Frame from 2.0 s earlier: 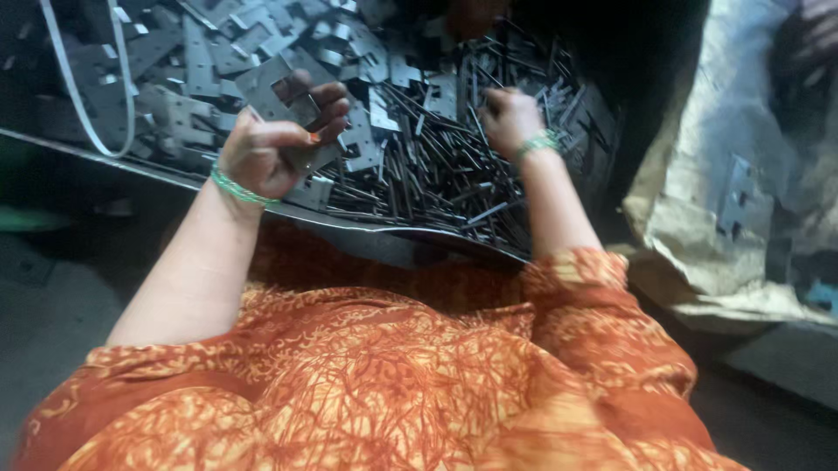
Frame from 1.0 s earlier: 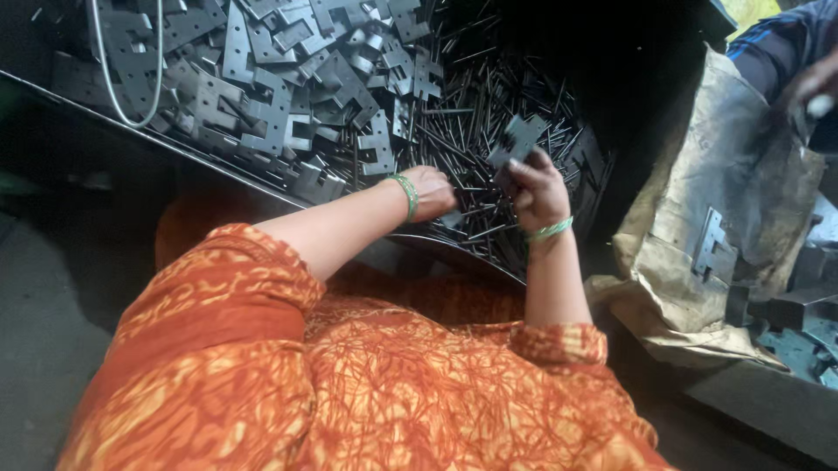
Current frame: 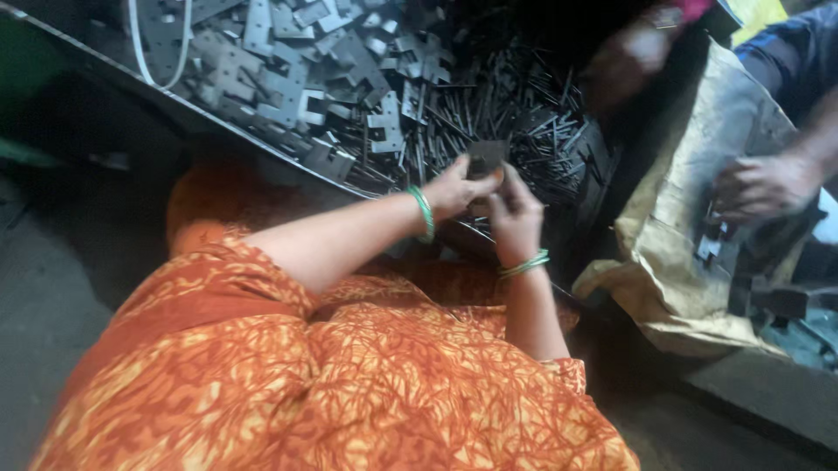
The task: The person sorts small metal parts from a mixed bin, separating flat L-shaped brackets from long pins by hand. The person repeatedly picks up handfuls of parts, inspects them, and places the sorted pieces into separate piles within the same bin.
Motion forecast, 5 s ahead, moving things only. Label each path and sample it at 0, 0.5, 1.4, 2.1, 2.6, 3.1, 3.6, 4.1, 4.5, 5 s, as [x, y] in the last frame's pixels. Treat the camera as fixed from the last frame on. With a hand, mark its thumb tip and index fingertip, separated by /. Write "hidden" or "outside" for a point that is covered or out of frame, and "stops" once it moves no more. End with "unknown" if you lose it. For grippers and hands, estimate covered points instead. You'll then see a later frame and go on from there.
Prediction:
notched flat metal hinge plate: hidden hidden [459, 80] [537, 123] [511, 138] [504, 154] [488, 163] [811, 128] [750, 177] [750, 177]
notched flat metal hinge plate: hidden hidden [358, 41] [401, 103] [379, 88] [351, 68] [507, 108] [796, 121] [752, 164] [752, 164]
left hand: [499, 173]/[486, 164] [392, 144]/[391, 125] [380, 60]/[382, 47] [387, 119]/[382, 111] [383, 142]/[380, 135] [351, 54]/[359, 48] [477, 144]/[476, 156] [349, 77]/[353, 42] [341, 91]/[350, 74] [359, 84]/[370, 72]
right hand: [487, 197]/[491, 167] [718, 243]/[769, 220] [476, 105]/[483, 102] [562, 177]/[560, 175] [525, 188]/[526, 178] [491, 199]/[502, 171] [469, 194]/[482, 156] [684, 203]/[723, 195] [636, 158]/[639, 128] [441, 86]/[427, 66]

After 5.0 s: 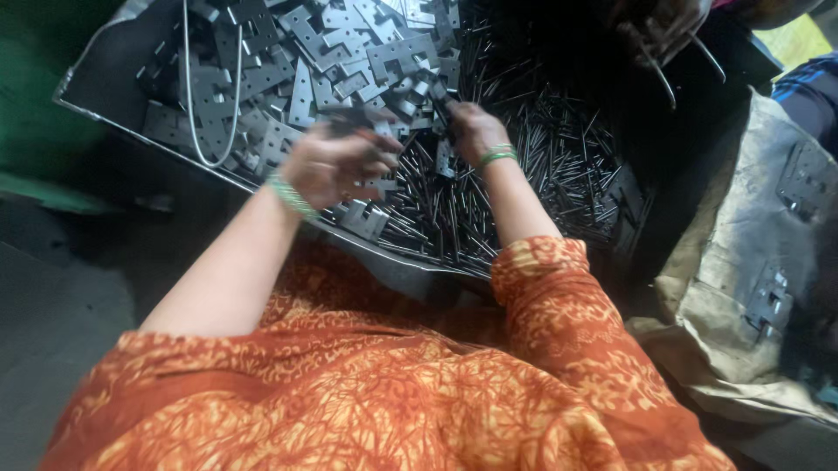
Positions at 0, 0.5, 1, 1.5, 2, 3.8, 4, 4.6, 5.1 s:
notched flat metal hinge plate: [351, 124] [358, 122] [365, 119] [474, 239] hidden hidden hidden hidden hidden
notched flat metal hinge plate: [445, 110] [551, 214] [583, 252] [484, 237] hidden hidden hidden hidden hidden
left hand: [365, 148]/[379, 131] [434, 203]/[431, 205] [377, 127]/[383, 124] [462, 196]/[496, 204] [436, 239]/[430, 191] unknown
right hand: [466, 121]/[450, 103] [552, 222]/[564, 202] [594, 235]/[598, 228] [539, 233]/[549, 202] [681, 261]/[708, 247] [549, 237]/[558, 233] [571, 263]/[563, 265] [535, 263]/[534, 277] [556, 263]/[559, 265]

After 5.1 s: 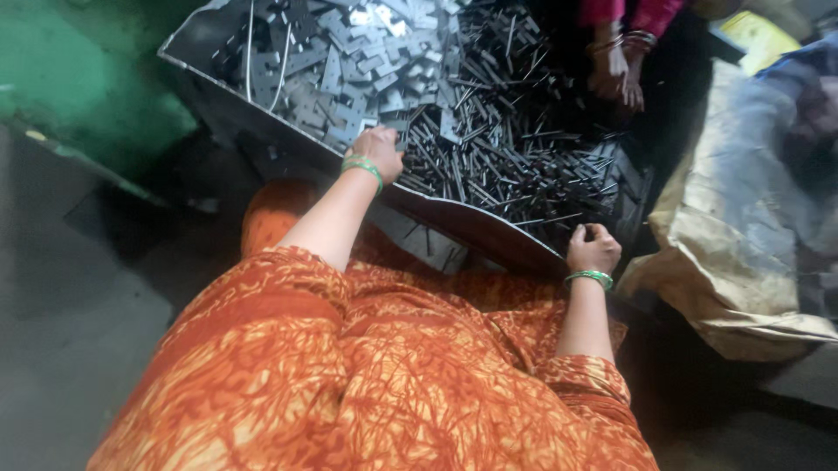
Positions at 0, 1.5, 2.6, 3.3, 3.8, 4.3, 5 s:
U-shaped bent metal rod: [266, 59] [268, 40] [611, 139] [609, 136] [489, 149] [605, 125] [622, 88]
left hand: [400, 153]/[394, 141] [245, 36]/[268, 57] [607, 120]/[609, 135] [589, 145]/[573, 142] [430, 170]/[426, 159] [604, 125]/[607, 123] [641, 108]/[634, 86]
right hand: [581, 223]/[586, 226] [588, 230]/[591, 234] [606, 164]/[620, 123] [554, 153]/[579, 126] [408, 183]/[418, 143] [580, 151]/[593, 139] [580, 109]/[610, 85]

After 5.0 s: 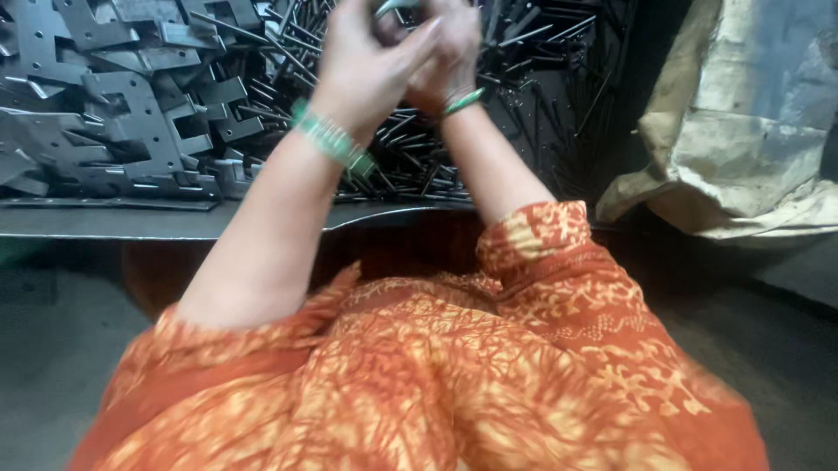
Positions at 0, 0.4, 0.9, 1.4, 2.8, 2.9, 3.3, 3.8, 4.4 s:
U-shaped bent metal rod: [403, 10] [304, 105] [364, 53] [325, 77] [528, 114] [525, 121] [456, 142] [378, 135] [407, 124]
left hand: [434, 33]/[419, 4] [252, 143]/[228, 105] [339, 77]/[338, 27] [364, 105]/[330, 65] [217, 179]/[184, 127] [214, 181]/[166, 134] [221, 180]/[198, 158] [196, 180]/[174, 159] [181, 195]/[177, 178]
right hand: [391, 41]/[414, 1] [273, 140]/[254, 83] [379, 94]/[386, 62] [304, 102]/[323, 84] [510, 115]/[509, 127] [509, 127]/[520, 143] [442, 138]/[454, 151] [390, 176]/[408, 140] [396, 159]/[420, 151]

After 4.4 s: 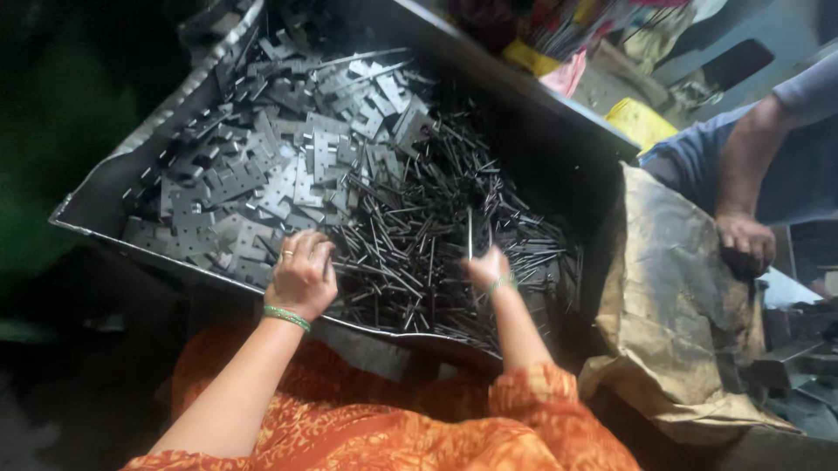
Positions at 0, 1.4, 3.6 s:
U-shaped bent metal rod: [479, 238] [234, 176] hidden
left hand: [328, 260]/[331, 248] [294, 233]/[276, 206] [69, 344]/[56, 330]
right hand: [467, 264]/[486, 261] [486, 282]/[489, 276] unknown

